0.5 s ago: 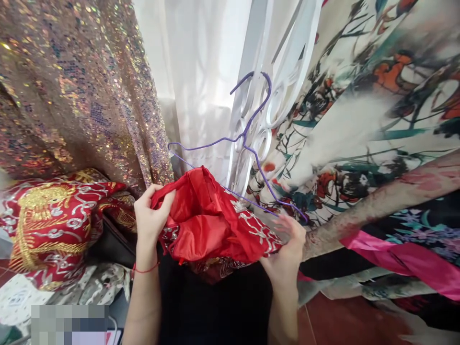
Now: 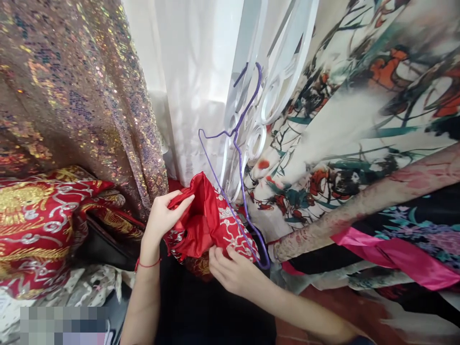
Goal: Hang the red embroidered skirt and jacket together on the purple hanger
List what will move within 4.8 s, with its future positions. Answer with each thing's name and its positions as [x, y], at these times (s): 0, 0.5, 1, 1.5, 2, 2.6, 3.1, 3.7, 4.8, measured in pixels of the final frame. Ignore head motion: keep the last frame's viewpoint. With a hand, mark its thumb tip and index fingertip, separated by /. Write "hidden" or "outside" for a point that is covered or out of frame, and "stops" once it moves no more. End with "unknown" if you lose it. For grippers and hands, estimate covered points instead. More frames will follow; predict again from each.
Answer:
red embroidered skirt: [208, 225] [210, 231] [223, 239] [226, 228] [231, 225] [230, 223] [221, 224] [213, 222] [210, 222]
left hand: [190, 199]/[183, 208] [198, 178]/[197, 186] [194, 166]/[194, 172] [188, 179]/[187, 183] [194, 191]/[193, 193] [194, 188]/[194, 191] [183, 213]/[179, 212] unknown
right hand: [217, 269]/[210, 260] [246, 260]/[247, 264] [284, 271]/[295, 283] [302, 228]/[297, 231] [301, 195]/[298, 196] [271, 182]/[268, 183] [260, 187]/[257, 186] [262, 191]/[258, 190] [269, 192]/[264, 189]

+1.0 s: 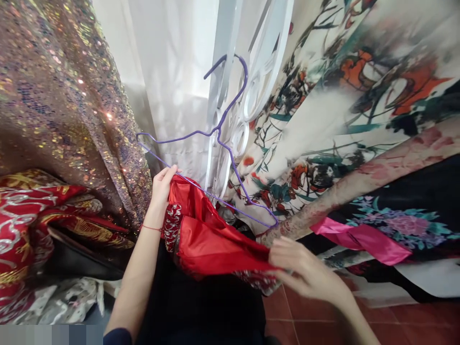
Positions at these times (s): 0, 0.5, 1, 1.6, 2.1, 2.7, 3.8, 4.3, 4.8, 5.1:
red embroidered skirt: [210, 240] [213, 228] [218, 225] [216, 223] [208, 224] [200, 223] [196, 223] [199, 220] [205, 213] [213, 217]
purple wire hanger: [216, 139] [218, 138] [221, 140] [222, 139] [221, 139] [221, 142] [222, 144] [220, 141] [227, 141] [232, 144]
left hand: [178, 165]/[179, 172] [171, 179]/[171, 184] [178, 192]/[178, 194] [178, 189]/[179, 192] [168, 215]/[164, 214] unknown
right hand: [270, 265]/[280, 276] [285, 222]/[281, 225] [283, 191]/[281, 191] [255, 179]/[252, 180] [245, 185]/[242, 184] [247, 188]/[244, 188] [253, 189]/[249, 187] [246, 185]/[243, 183] [256, 188]/[254, 186] [267, 191]/[264, 186]

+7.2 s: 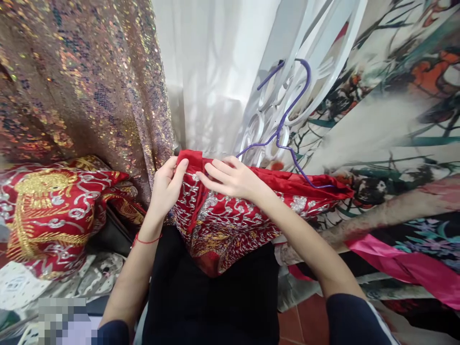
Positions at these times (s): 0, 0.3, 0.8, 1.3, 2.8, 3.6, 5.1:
red embroidered skirt: [234, 216] [231, 215] [231, 218] [241, 207] [246, 205] [237, 206] [240, 205]
left hand: [188, 160]/[190, 169] [189, 163]/[191, 170] [190, 166]/[191, 171] [187, 165]/[189, 172] [193, 226]/[193, 234] [191, 203]/[184, 195] [182, 167]/[185, 175]
right hand: [212, 176]/[202, 177] [216, 164]/[208, 166] [196, 146]/[195, 135] [191, 219]/[193, 221] [193, 208]/[189, 216] [268, 210]/[261, 204] [303, 196]/[310, 189]

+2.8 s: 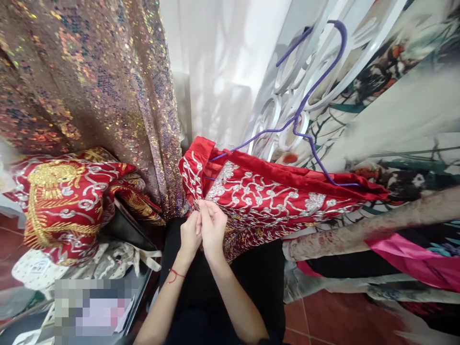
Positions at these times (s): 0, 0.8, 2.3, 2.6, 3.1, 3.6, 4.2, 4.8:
red embroidered skirt: [255, 199] [245, 200] [250, 198] stops
left hand: [199, 219]/[199, 227] [198, 197]/[190, 188] [188, 158]/[191, 167] [191, 162]/[193, 165] [192, 168]/[197, 166] [189, 171]/[190, 158] [197, 188]/[197, 198] [197, 185]/[198, 195]
right hand: [200, 202]/[196, 209] [280, 205]/[273, 198] [320, 190]/[329, 182] [216, 201]/[210, 201] [204, 185]/[206, 191] [201, 187]/[202, 198] [199, 182]/[197, 189] [198, 176]/[195, 184]

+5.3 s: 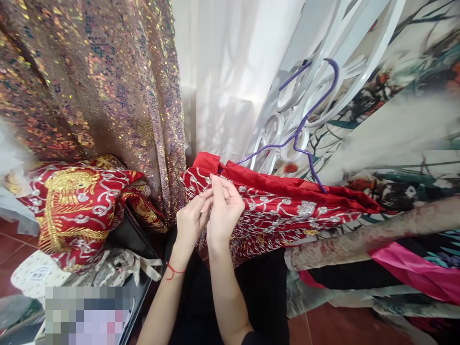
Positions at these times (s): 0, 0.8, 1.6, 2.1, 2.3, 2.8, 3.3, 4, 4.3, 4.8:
red embroidered skirt: [259, 211] [257, 204] [249, 202] [245, 202] [255, 204] [258, 199] [258, 203] [258, 201] stops
left hand: [206, 204]/[210, 207] [200, 155]/[199, 154] [178, 148]/[185, 152] unknown
right hand: [214, 177]/[209, 183] [353, 204]/[354, 195] [351, 177]/[340, 175] [351, 175]/[338, 179] [349, 175]/[337, 178] [242, 211]/[233, 208] [218, 203]/[220, 204] [208, 211]/[201, 214] [209, 208]/[202, 211] [205, 209]/[203, 201]

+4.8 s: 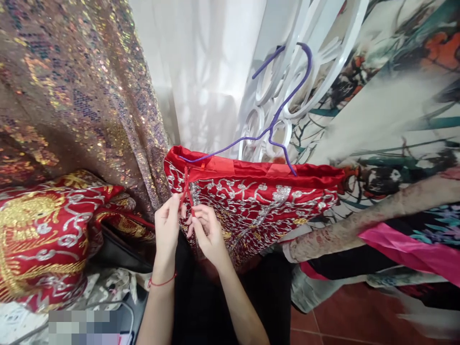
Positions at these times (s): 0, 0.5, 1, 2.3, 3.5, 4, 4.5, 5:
red embroidered skirt: [244, 203] [242, 203] [239, 205] [243, 209] [242, 208] [242, 209] [239, 212] [239, 215]
left hand: [177, 197]/[187, 200] [188, 200]/[180, 198] [189, 209]/[188, 209] [188, 210]/[191, 210] [179, 204]/[176, 203] [189, 190]/[189, 191] [168, 174]/[173, 174] [186, 182]/[184, 182]
right hand: [192, 220]/[190, 211] [193, 235]/[193, 239] [202, 197]/[188, 204] [188, 202]/[183, 200] [218, 188]/[217, 193] [188, 197]/[187, 187] [214, 165]/[212, 181] [204, 178]/[192, 177]

